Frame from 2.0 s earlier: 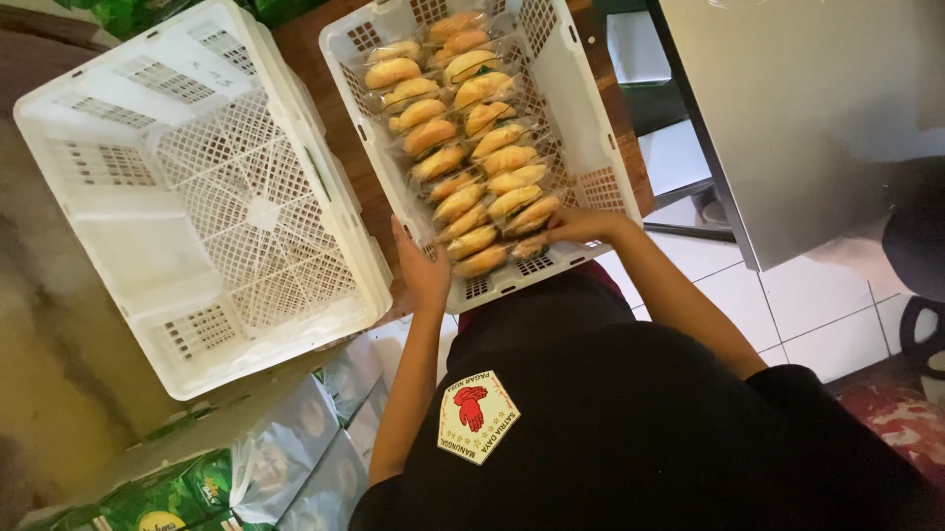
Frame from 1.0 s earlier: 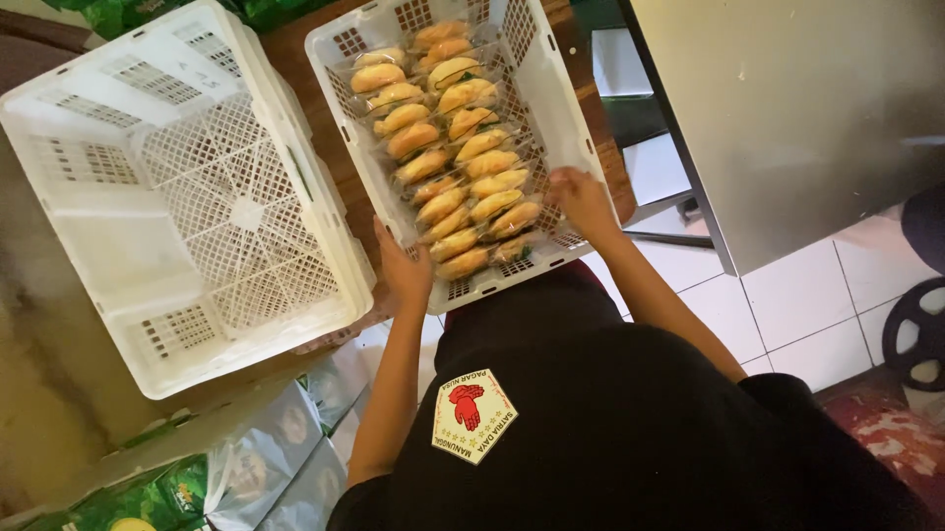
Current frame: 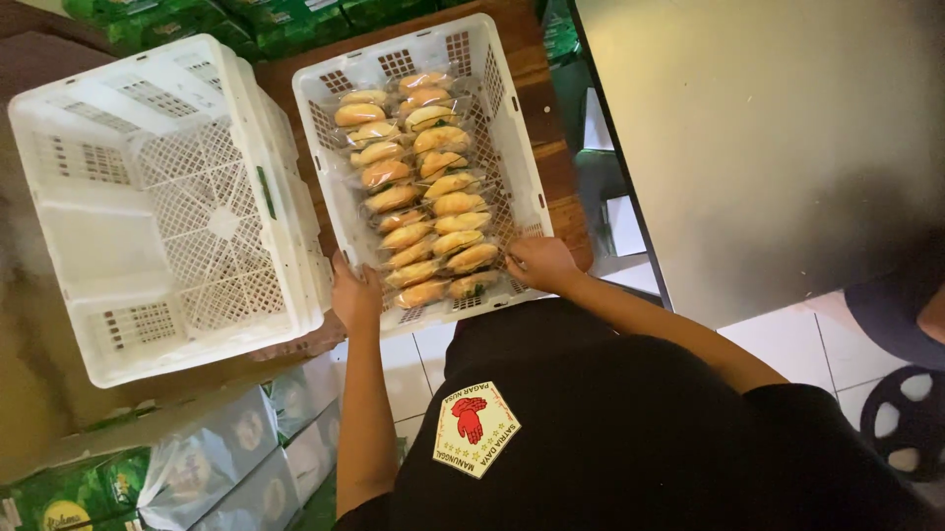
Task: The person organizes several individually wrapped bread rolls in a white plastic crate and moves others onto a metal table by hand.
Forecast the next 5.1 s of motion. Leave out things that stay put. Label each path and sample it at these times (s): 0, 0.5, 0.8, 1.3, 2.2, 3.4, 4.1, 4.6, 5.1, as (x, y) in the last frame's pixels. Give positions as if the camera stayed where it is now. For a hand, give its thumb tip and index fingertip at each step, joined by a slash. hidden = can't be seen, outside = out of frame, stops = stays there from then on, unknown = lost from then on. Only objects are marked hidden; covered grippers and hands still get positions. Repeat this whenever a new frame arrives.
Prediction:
left hand: (366, 266)/(334, 249) (366, 260)/(346, 254) (363, 257)/(355, 253) (360, 257)/(359, 252) (358, 264)/(351, 260) (349, 225)/(342, 224) (355, 231)/(350, 222) (356, 231)/(351, 221) (356, 235)/(344, 232)
right hand: (507, 261)/(517, 258) (509, 258)/(522, 258) (509, 260)/(520, 257) (504, 256)/(512, 253) (505, 254)/(511, 251) (507, 249)/(516, 249) (509, 245)/(519, 247) (513, 248)/(522, 250) (528, 244)/(530, 244)

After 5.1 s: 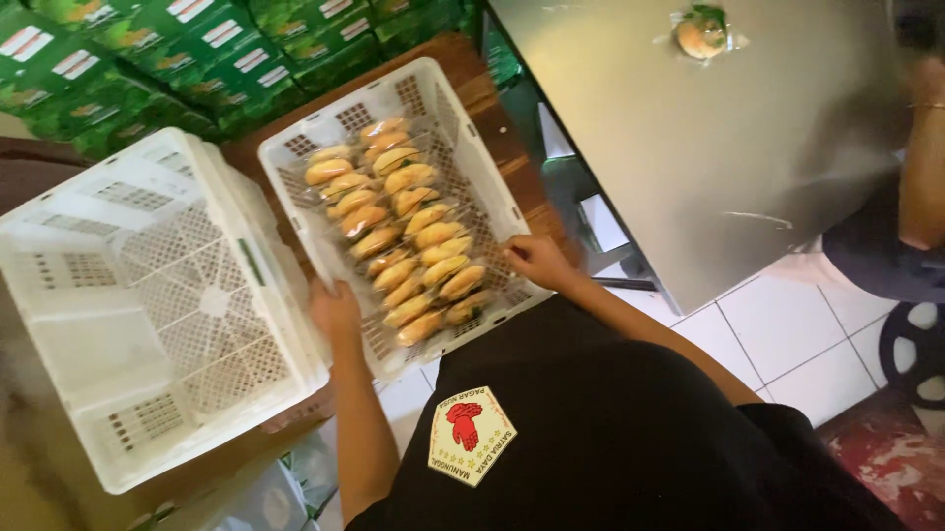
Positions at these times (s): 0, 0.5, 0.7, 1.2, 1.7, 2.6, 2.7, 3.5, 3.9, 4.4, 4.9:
wrapped bread roll: (701, 32) (701, 32) (701, 32) (693, 45) (614, 124) (461, 258) (452, 264) (410, 199) (424, 163) (416, 137) (420, 137)
left hand: (339, 280)/(327, 280) (334, 280)/(321, 289) (336, 283)/(316, 291) (342, 280)/(318, 291) (340, 278)/(310, 280) (441, 271)/(463, 261) (429, 276)/(450, 267) (393, 206)/(396, 201) (391, 180)/(398, 174) (359, 253)/(366, 237) (335, 310)/(342, 289)
right hand: (506, 253)/(508, 253) (680, 159)/(677, 157) (698, 97)/(692, 98) (695, 68)/(686, 74) (639, 137)/(628, 136) (511, 278)/(508, 279) (513, 263)/(508, 258) (493, 186)/(490, 176) (432, 170)/(439, 153) (429, 153)/(424, 134) (427, 140)/(417, 111)

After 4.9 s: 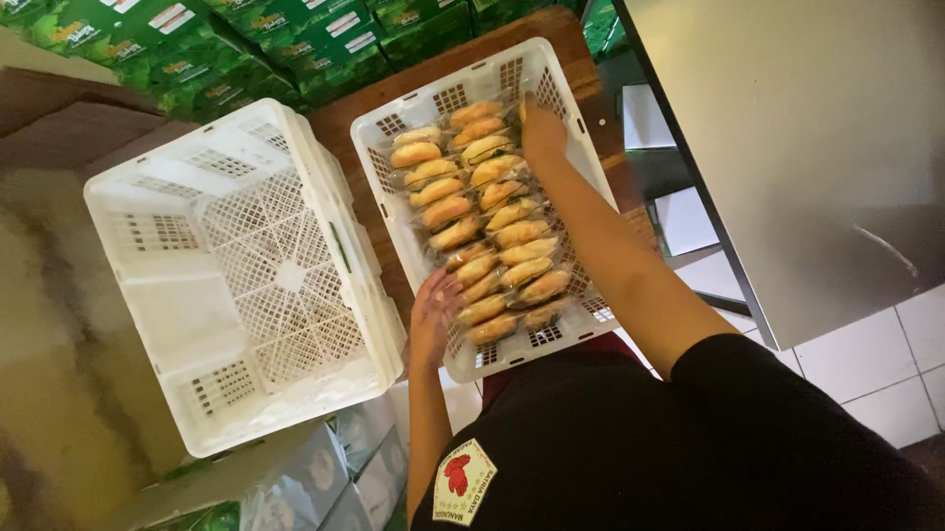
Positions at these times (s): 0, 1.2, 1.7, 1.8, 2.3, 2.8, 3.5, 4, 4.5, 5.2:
left hand: (439, 293)/(442, 271) (493, 273)/(487, 264) (621, 301)/(619, 288) (620, 301)/(616, 288) (605, 297)/(604, 287) (487, 284)/(486, 273) (454, 287)/(422, 273) (444, 273)/(426, 276) (449, 277)/(428, 281) (460, 276)/(434, 280)
right hand: (537, 120)/(531, 88) (622, 241)/(629, 211) (613, 248)/(605, 234) (618, 249)/(606, 234) (619, 238)/(606, 234) (622, 234)/(606, 239) (636, 278)/(629, 255) (639, 243)/(640, 214) (541, 119)/(532, 111) (549, 119)/(531, 92)

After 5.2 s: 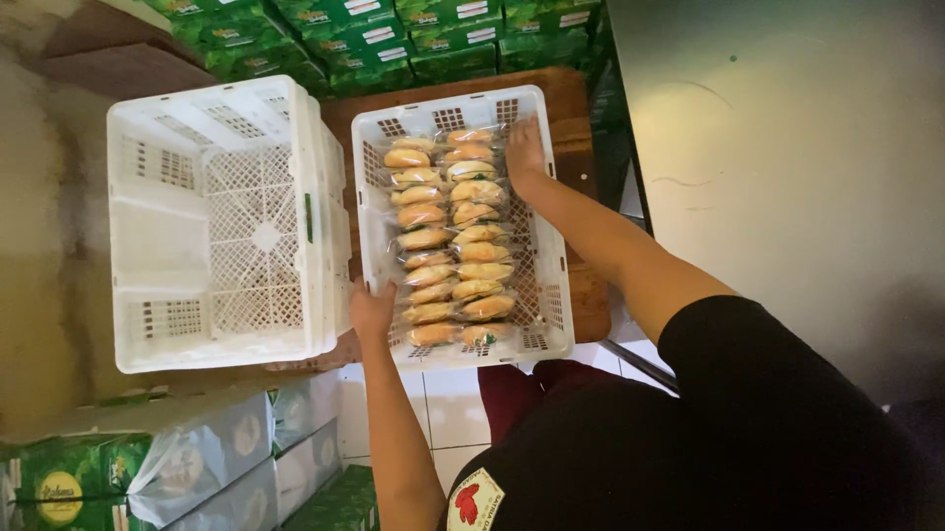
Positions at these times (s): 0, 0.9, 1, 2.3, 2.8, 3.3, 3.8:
wrapped bread roll: (515, 142) (517, 142) (514, 142) (528, 147) stops
left hand: (393, 280)/(370, 278) (393, 281)/(372, 281) (393, 280)/(372, 281) (381, 286)/(363, 284) stops
right hand: (525, 162)/(514, 133) (523, 160)/(514, 130) (522, 167)/(512, 135) (506, 184)/(510, 173) (506, 183)/(510, 171) (514, 181)/(512, 182) (507, 184)/(517, 174)

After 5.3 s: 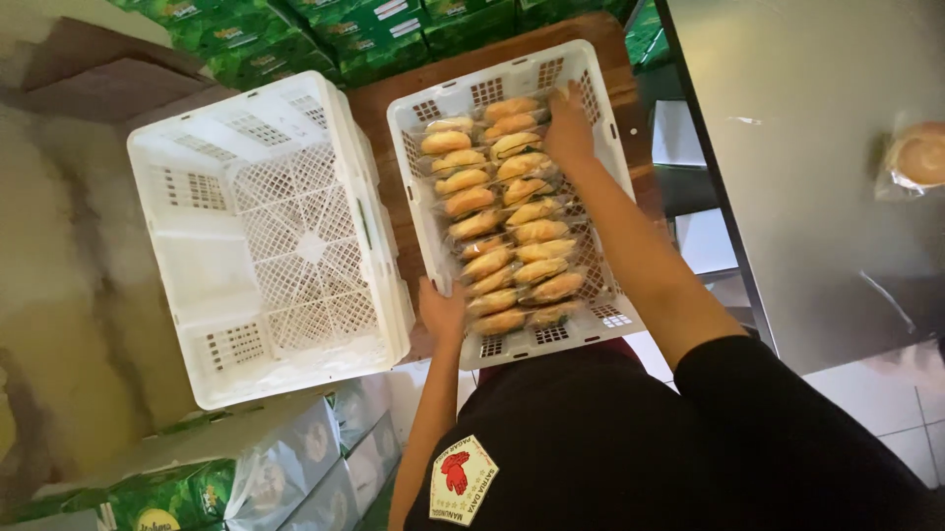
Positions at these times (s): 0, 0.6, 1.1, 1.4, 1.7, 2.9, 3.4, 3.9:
wrapped bread roll: (918, 155) (918, 155) (921, 164) (882, 149) (800, 161) (642, 196) (583, 163) (579, 164)
left hand: (456, 280)/(437, 281) (461, 280)/(440, 283) (465, 280)/(442, 283) (462, 283)/(437, 284) (531, 252)/(507, 246) (493, 262)/(474, 242) (474, 280)/(443, 254) (474, 280)/(443, 255)
right hand: (549, 134)/(553, 98) (810, 206)/(815, 213) (896, 167)/(894, 183) (864, 152)/(858, 153) (768, 178)/(795, 148) (625, 200)/(653, 180) (584, 177)/(597, 149) (571, 169)/(587, 145)

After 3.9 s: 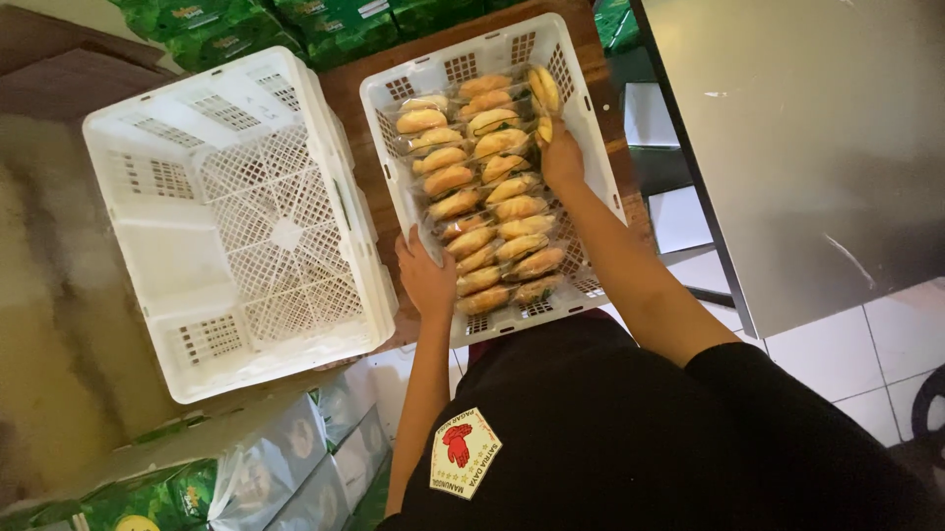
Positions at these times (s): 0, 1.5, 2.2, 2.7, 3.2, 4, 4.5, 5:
right hand: (541, 139)/(555, 114) (537, 152)/(544, 134) (544, 176)/(547, 172) (541, 169)/(542, 162) (544, 167)/(537, 166) (537, 152)/(545, 158) (538, 155)/(542, 132) (770, 145)/(749, 128)

